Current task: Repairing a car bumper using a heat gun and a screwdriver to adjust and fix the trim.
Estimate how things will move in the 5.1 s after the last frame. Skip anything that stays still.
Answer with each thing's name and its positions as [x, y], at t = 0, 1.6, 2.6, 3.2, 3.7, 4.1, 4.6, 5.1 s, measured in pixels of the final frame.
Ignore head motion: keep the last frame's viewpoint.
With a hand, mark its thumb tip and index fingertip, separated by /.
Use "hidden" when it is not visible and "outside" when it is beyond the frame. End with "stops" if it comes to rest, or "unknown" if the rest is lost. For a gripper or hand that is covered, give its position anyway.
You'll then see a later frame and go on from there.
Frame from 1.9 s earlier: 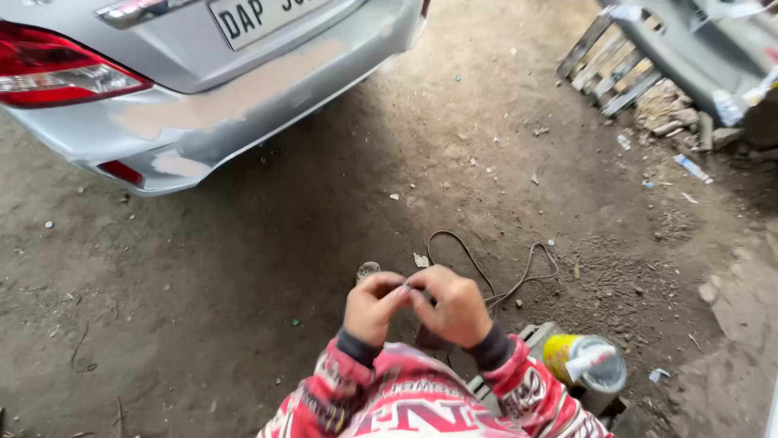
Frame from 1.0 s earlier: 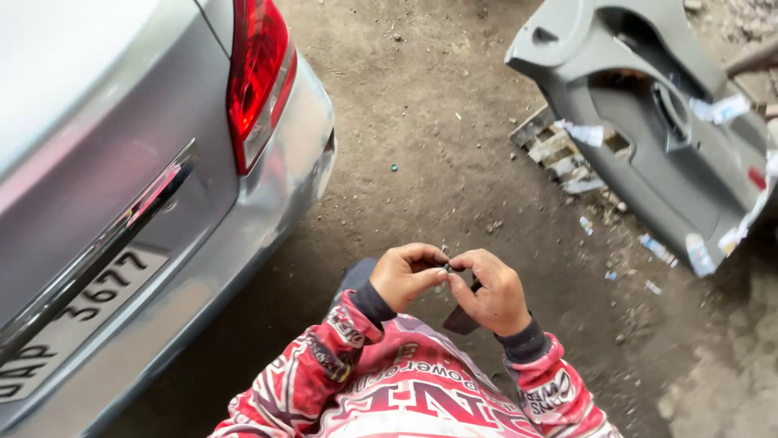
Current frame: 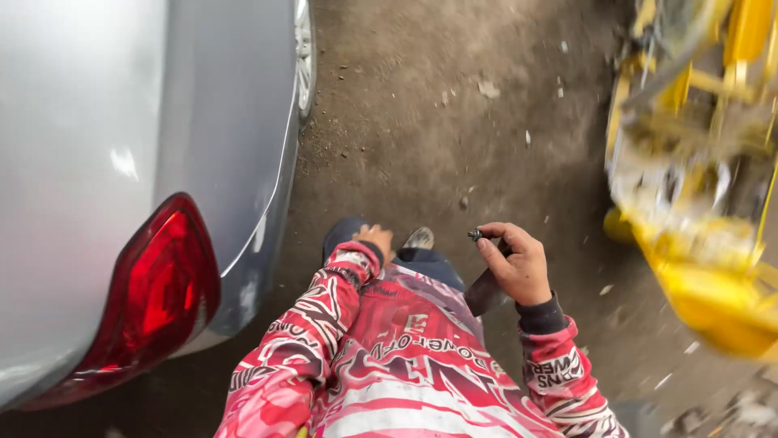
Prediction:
flat metal putty scraper: [485, 292] [361, 106] [354, 105] [346, 103] [346, 97] [362, 85] [355, 76] [346, 98]
small black fastener clip: [475, 234] [328, 114] [321, 106] hidden hidden hidden hidden hidden
left hand: [392, 254]/[387, 241] [328, 137]/[330, 145] [318, 132]/[323, 141] [308, 121]/[313, 131] [308, 113]/[313, 123] [309, 114]/[315, 127] [304, 117]/[305, 122] [304, 120]/[307, 126]
right hand: [481, 241]/[481, 231] [333, 111]/[330, 112] [325, 103]/[325, 103] [314, 97]/[317, 100] [315, 90]/[317, 93] [331, 92]/[310, 98] [325, 85]/[305, 89] [310, 99]/[307, 105]

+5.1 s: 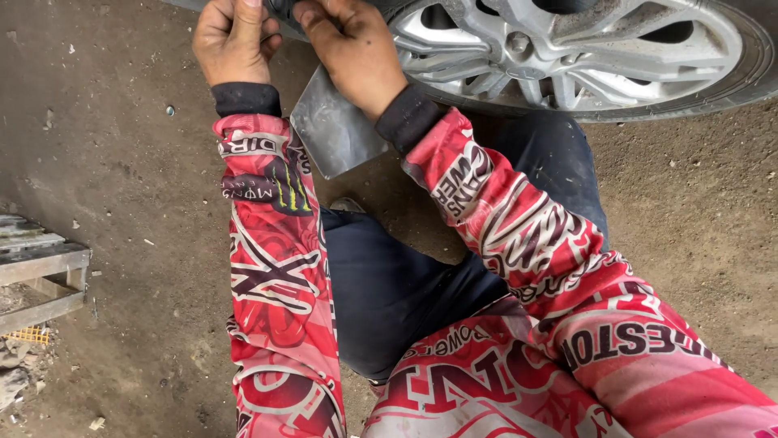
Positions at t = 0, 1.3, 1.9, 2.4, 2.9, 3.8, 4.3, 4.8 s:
flat metal putty scraper: [334, 125] [326, 150] [320, 212] outside hidden outside outside outside
left hand: outside/[251, 9] [305, 41]/[298, 33] [279, 127]/[292, 136] outside outside outside outside outside
right hand: [308, 19]/[298, 12] [298, 63]/[286, 37] [260, 139]/[261, 130] outside outside outside outside outside

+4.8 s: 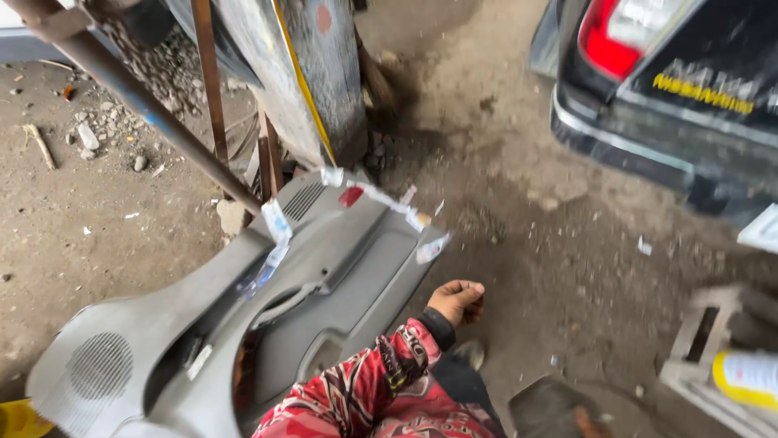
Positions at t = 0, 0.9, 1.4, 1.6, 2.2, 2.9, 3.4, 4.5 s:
flat metal putty scraper: [547, 410] [536, 143] outside outside outside hidden hidden hidden
small black fastener clip: hidden hidden hidden hidden hidden [383, 7] outside outside
left hand: [479, 286]/[478, 291] [492, 123]/[492, 125] [382, 130]/[379, 131] [382, 125]/[378, 126] [386, 74]/[383, 78] [383, 10]/[374, 10] outside outside
right hand: [598, 434]/[591, 417] [549, 106]/[546, 102] outside outside outside outside outside outside

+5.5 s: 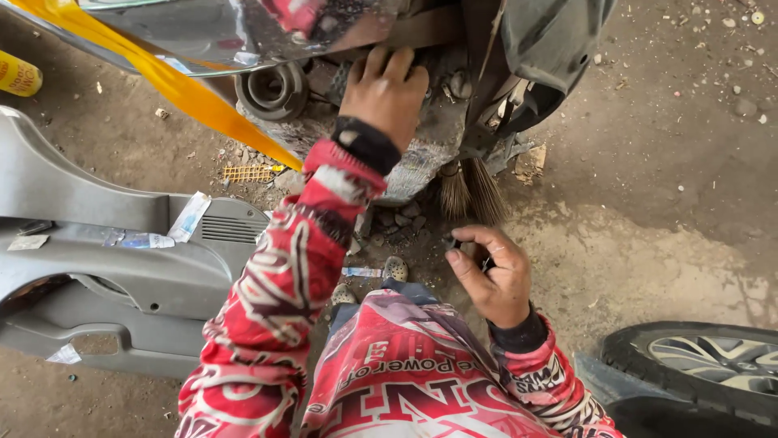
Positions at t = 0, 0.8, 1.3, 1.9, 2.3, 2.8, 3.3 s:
small black fastener clip: [453, 242] outside outside outside outside outside outside
left hand: [407, 91]/[413, 79] outside/[184, 424] outside outside outside outside outside
right hand: [452, 252]/[458, 236] outside outside outside outside outside outside

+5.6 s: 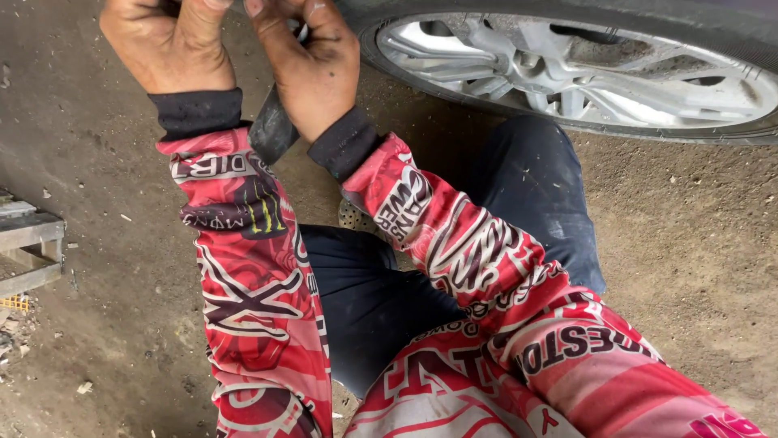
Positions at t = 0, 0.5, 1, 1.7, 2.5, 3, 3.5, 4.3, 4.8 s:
flat metal putty scraper: [272, 129] [273, 111] [287, 160] [332, 158] [360, 140] [390, 134] [219, 236] outside outside
right hand: [260, 7]/[262, 16] outside [276, 38]/outside [286, 33]/outside [277, 0]/outside outside [414, 117]/[360, 64] outside outside

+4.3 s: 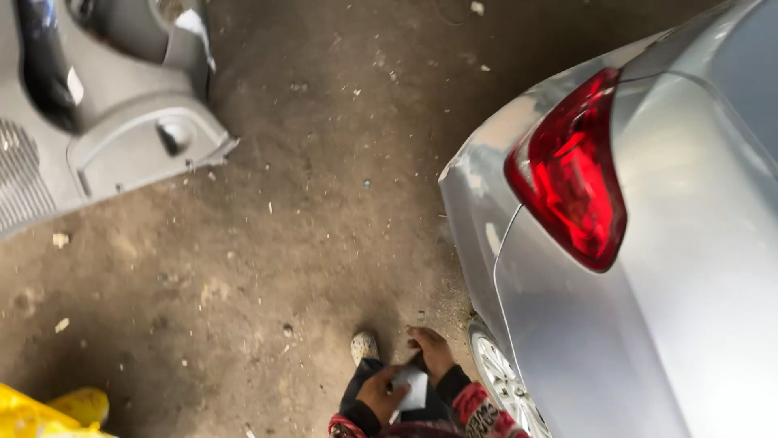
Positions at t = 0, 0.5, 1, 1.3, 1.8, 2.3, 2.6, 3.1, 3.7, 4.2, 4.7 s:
flat metal putty scraper: [411, 388] [340, 239] [297, 110] outside outside outside outside hidden hidden hidden hidden
left hand: [407, 386]/[402, 369] [333, 231]/[329, 229] [297, 105]/[288, 110] outside outside outside outside outside outside outside outside
right hand: [417, 334]/[410, 332] [425, 174]/[416, 180] [461, 44]/[457, 51] [457, 93]/[454, 101] outside/[521, 6] outside outside outside outside outside outside

